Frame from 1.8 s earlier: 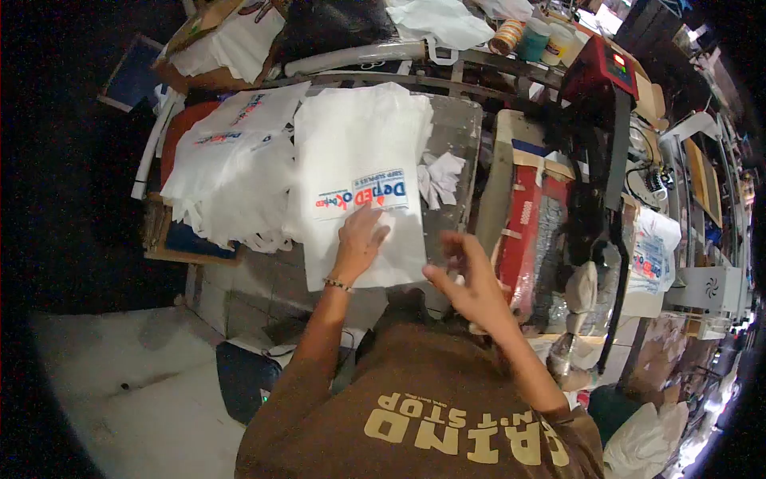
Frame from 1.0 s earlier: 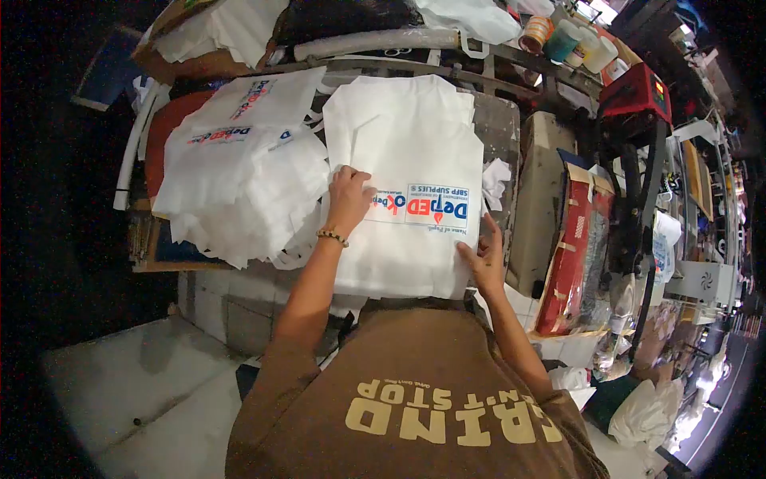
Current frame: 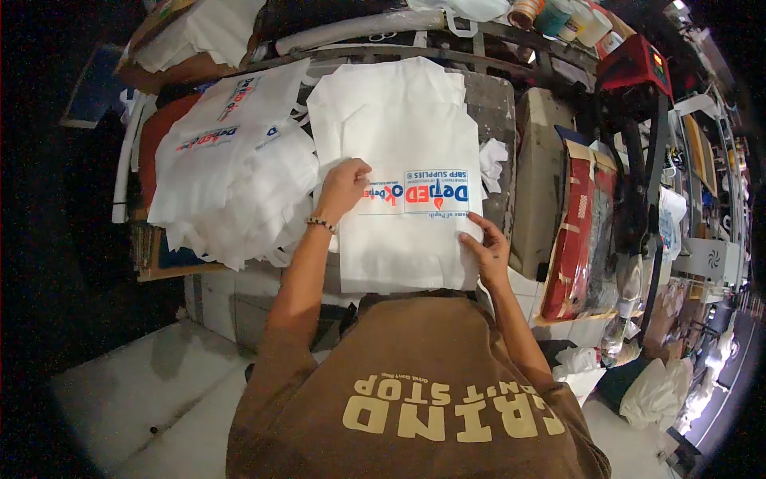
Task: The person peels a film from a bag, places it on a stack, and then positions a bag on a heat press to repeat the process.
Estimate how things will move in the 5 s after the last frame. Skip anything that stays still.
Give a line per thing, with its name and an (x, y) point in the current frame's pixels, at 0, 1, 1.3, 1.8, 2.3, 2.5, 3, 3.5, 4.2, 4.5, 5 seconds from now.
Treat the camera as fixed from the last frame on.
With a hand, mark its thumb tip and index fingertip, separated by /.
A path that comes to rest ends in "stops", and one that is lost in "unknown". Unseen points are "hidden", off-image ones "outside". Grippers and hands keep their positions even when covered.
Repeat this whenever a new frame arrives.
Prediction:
white printed tote bag: (409, 199) (408, 196) (410, 196) (407, 193) (409, 188) (412, 188) (412, 184) (415, 175) (687, 206) (687, 389) (591, 425)
clear transfer film: (414, 194) (414, 201) (421, 208) (432, 218) (438, 216) (444, 219) (446, 224) (463, 301) hidden hidden hidden
left hand: (376, 185)/(371, 172) (398, 222)/(399, 222) (407, 236)/(409, 235) (420, 254)/(421, 252) (417, 241)/(419, 240) (426, 261)/(430, 260) (428, 272)/(431, 270) (433, 319)/(432, 317) (353, 283)/(353, 281) (404, 269)/(404, 267) (475, 286)/(473, 286)
right hand: (462, 233)/(470, 213) (462, 232)/(471, 211) (462, 233)/(471, 212) (460, 232)/(470, 210) (461, 227)/(470, 205) (461, 226)/(470, 203) (461, 224)/(471, 201) (467, 207)/(482, 186) (670, 307)/(713, 278) (656, 403)/(662, 407) (584, 418)/(573, 428)

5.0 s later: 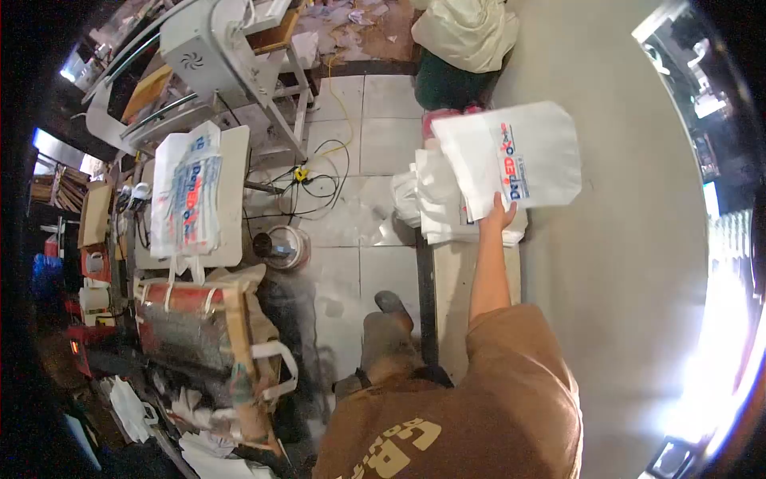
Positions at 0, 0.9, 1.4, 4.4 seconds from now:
white printed tote bag: (509, 162) (478, 200) (472, 195) hidden
red heat press lid with handle: (197, 329) (197, 329) (197, 329) (103, 362)
left hand: (306, 424)/(308, 422) (333, 450)/(335, 448) (329, 449)/(337, 448) outside
right hand: (493, 188)/(514, 193) (458, 225)/(475, 227) (452, 228)/(472, 211) unknown

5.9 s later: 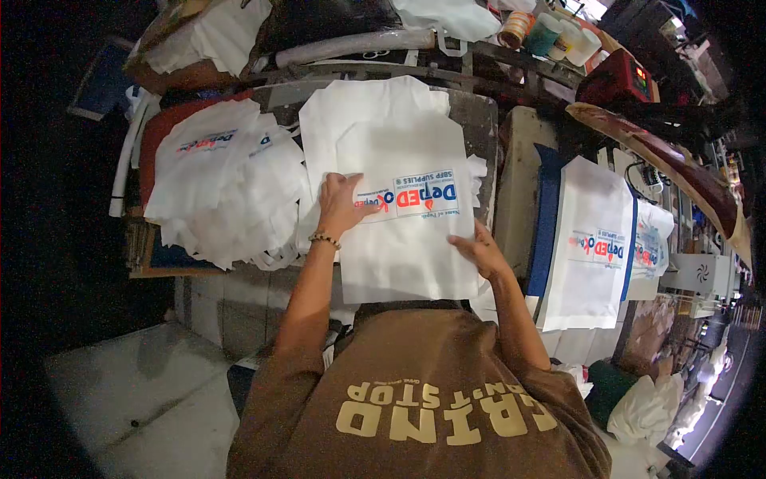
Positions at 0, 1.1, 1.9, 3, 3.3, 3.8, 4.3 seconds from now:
white printed tote bag: (405, 206) (406, 210) (405, 209) (395, 205) (393, 205) (398, 173) (394, 162)
clear transfer film: (407, 198) (406, 205) (406, 211) (421, 225) (430, 238) (361, 297) hidden
left hand: (372, 203)/(358, 176) (373, 216)/(375, 214) (391, 235)/(391, 235) (419, 273)/(420, 271) (427, 288)/(428, 286) (319, 315)/(319, 308) (210, 190)/(204, 185)
right hand: (449, 235)/(451, 214) (450, 246)/(451, 229) (451, 245)/(451, 228) (443, 241)/(444, 224) (443, 239)/(444, 221) (451, 187)/(451, 178) (458, 182)/(474, 159)

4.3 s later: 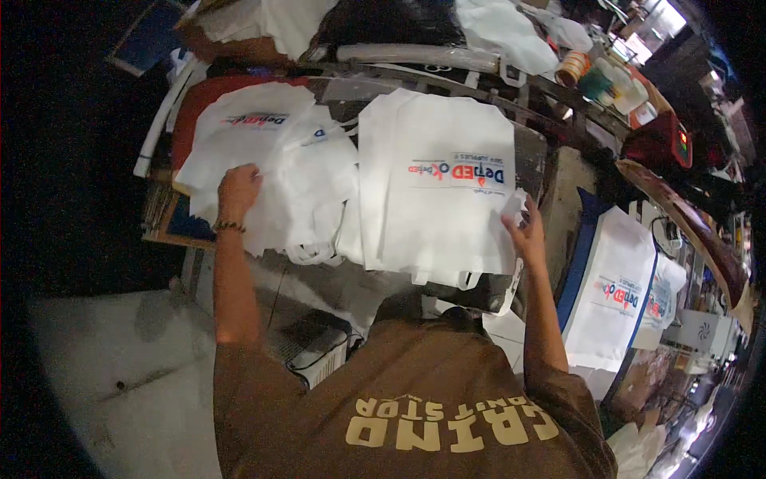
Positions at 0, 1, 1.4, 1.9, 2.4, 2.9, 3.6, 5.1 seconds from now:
white printed tote bag: (448, 182) (465, 176) stops
white printed tote bag: (245, 144) (383, 222) (384, 221) (380, 222) (380, 220) (379, 223) (379, 229) (386, 230)
clear transfer film: (251, 122) (385, 214) (387, 214) (383, 216) (384, 221) (387, 234) (383, 226) (397, 208)
left hand: (256, 173)/(249, 167) (362, 237)/(331, 206) (344, 222)/(334, 213) (355, 240)/(355, 239) (380, 259)/(379, 258) (387, 265)/(388, 266) (424, 236)/(420, 219) (381, 189)/(376, 192)
right hand: (506, 214)/(524, 194) (444, 256)/(447, 220) (445, 255)/(447, 225) (444, 254)/(444, 226) (442, 255)/(442, 228) (442, 255)/(442, 225) (437, 260)/(430, 230) (444, 262)/(437, 234)

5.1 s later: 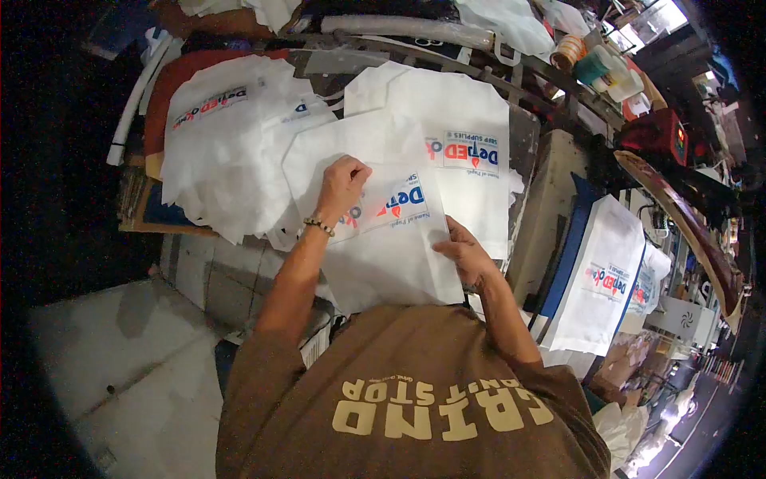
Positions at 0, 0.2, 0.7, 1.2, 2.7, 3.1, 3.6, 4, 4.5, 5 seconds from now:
white printed tote bag: (373, 213) (375, 211) (376, 210) (431, 169) (450, 158) stops
white printed tote bag: (218, 126) (218, 126) (218, 126) (218, 126) (326, 188) (335, 201) (348, 215) (352, 217) (357, 220) (364, 221)
clear transfer film: (385, 189) (378, 187) (346, 182) (292, 278) hidden hidden hidden hidden hidden hidden
clear transfer film: hidden hidden hidden hidden (329, 192) (335, 203) (343, 214) (348, 214) (362, 214) (371, 207)
left hand: (369, 169)/(363, 172) (363, 163)/(358, 165) (335, 144)/(333, 147) (249, 279)/(244, 281) (393, 220)/(382, 195) (392, 230)/(383, 206) (394, 226)/(388, 209) (395, 224)/(391, 214) (388, 209)/(384, 208) (360, 190)/(356, 192)
right hand: (437, 247)/(428, 217) (437, 247)/(428, 217) (438, 247)/(429, 217) (492, 218)/(496, 185) (401, 234)/(394, 203) (407, 243)/(404, 220) (408, 246)/(399, 218) (409, 246)/(399, 220) (412, 245)/(402, 222) (418, 248)/(408, 221)

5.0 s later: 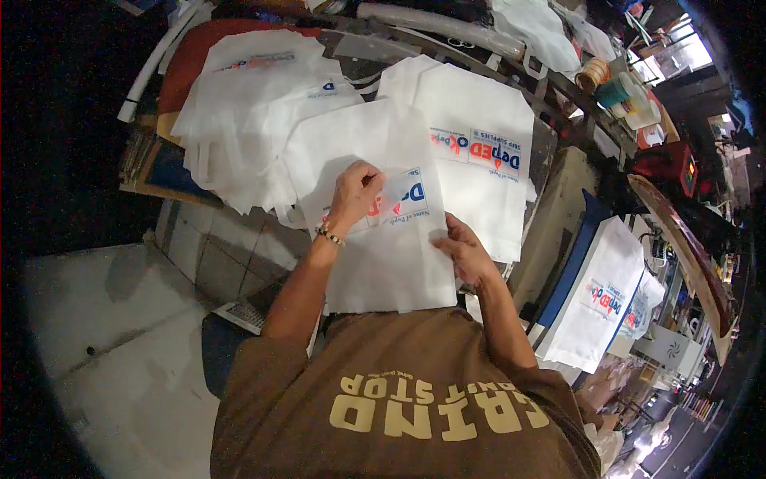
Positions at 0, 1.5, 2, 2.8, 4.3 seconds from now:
white printed tote bag: (376, 208) (409, 180) (417, 181) (418, 179) (458, 165)
clear transfer film: (389, 194) (262, 108) hidden hidden hidden
left hand: (381, 175)/(376, 177) (296, 90)/(296, 95) (368, 167)/(362, 145) (372, 180)/(373, 182) (269, 114)/(254, 96)
right hand: (433, 240)/(426, 212) (465, 230)/(461, 205) (472, 231)/(470, 200) (471, 234)/(468, 202) (509, 206)/(527, 185)

